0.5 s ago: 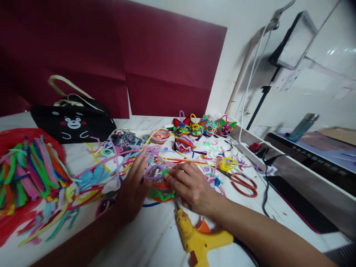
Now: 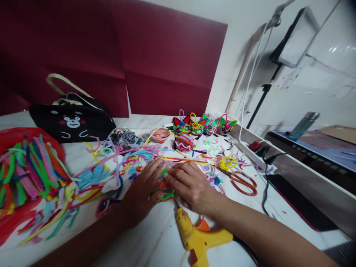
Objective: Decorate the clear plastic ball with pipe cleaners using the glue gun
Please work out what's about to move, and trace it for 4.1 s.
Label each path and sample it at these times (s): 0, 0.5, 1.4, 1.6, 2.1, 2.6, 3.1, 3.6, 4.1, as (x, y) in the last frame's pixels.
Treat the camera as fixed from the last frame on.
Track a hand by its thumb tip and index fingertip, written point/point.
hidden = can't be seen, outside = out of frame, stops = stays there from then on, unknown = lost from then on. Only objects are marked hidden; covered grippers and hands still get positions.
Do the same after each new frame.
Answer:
clear plastic ball with orange and green trim: (162, 183) (163, 182) (165, 184) (164, 183) (163, 183) (163, 182) (166, 179) stops
left hand: (162, 192)/(166, 168) (161, 190)/(168, 168) (162, 191)/(168, 169) (162, 190)/(168, 169) (159, 189)/(165, 171) (159, 188)/(165, 171) (157, 188)/(163, 171) (158, 186)/(163, 169) (155, 185)/(162, 168)
right hand: (171, 188)/(163, 180) (173, 186)/(166, 181) (179, 188)/(169, 183) (177, 188)/(167, 182) (175, 186)/(165, 180) (174, 185)/(164, 179) (199, 181)/(187, 176) (200, 190)/(195, 190) (198, 207)/(200, 209)

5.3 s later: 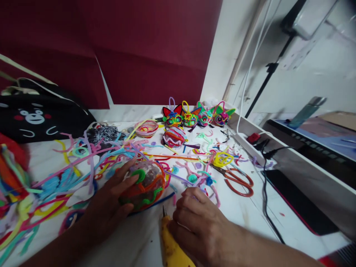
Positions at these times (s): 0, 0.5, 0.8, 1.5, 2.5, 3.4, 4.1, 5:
left hand: (131, 200)/(139, 177) (134, 198)/(140, 177) (132, 201)/(139, 180) (133, 204)/(135, 175) (98, 195)/(105, 155) outside (100, 181)/(112, 158) unknown
right hand: (171, 233)/(174, 236) (194, 185)/(190, 184) (192, 188)/(188, 187) (189, 191)/(185, 192) (189, 193)/(185, 193) (191, 197)/(187, 199) (186, 197)/(187, 202) (186, 201)/(185, 204)

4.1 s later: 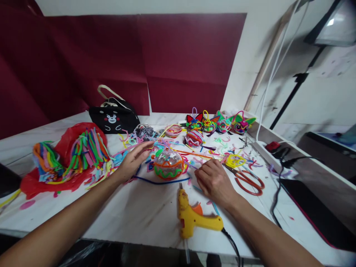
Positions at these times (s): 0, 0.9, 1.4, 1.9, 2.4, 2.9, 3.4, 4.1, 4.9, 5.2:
yellow hot glue gun: (191, 217) (191, 217) (191, 217) (191, 217) (191, 217) (191, 217) (191, 217) (191, 217) (194, 220) (194, 201)
right hand: (197, 174)/(198, 180) (196, 176)/(196, 180) (196, 177)/(196, 181) (195, 179)/(196, 182) (195, 180)/(195, 182) (195, 178)/(196, 181) (195, 179)/(195, 182) (203, 229)/(191, 210) (198, 220)/(195, 212) (194, 210)/(192, 191)

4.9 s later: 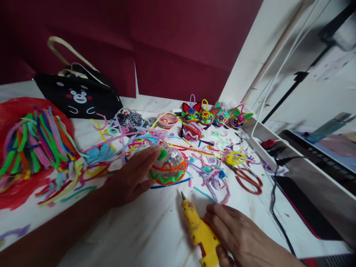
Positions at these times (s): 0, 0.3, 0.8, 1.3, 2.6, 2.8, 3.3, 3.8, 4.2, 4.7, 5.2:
yellow hot glue gun: (202, 234) (210, 219) (198, 188) (195, 183) (197, 183) (198, 185) (198, 185) (194, 186) (197, 184) (193, 184) (196, 183)
right hand: (214, 240)/(204, 225) (220, 241)/(209, 208) (205, 200)/(198, 181) (201, 192)/(193, 181) (202, 192)/(196, 183) (203, 193)/(197, 185) (203, 194)/(197, 184) (202, 194)/(195, 185) (203, 194)/(197, 183) (201, 191)/(195, 184) (203, 192)/(198, 182)

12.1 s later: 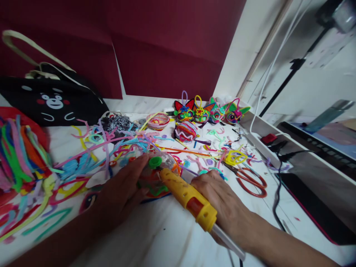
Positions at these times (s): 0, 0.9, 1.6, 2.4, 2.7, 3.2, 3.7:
yellow hot glue gun: (188, 198) (190, 195) (195, 204) (179, 253) stops
left hand: (144, 186)/(147, 158) (143, 186)/(146, 159) (144, 186)/(147, 159) (145, 188)/(151, 164) (145, 187)/(155, 167) (147, 188)/(157, 168) (148, 188)/(159, 169)
right hand: (194, 211)/(190, 201) (196, 210)/(191, 201) (204, 217)/(196, 200) (193, 223)/(176, 203) (175, 187)/(160, 170) (177, 185)/(163, 169) (176, 184)/(163, 168)

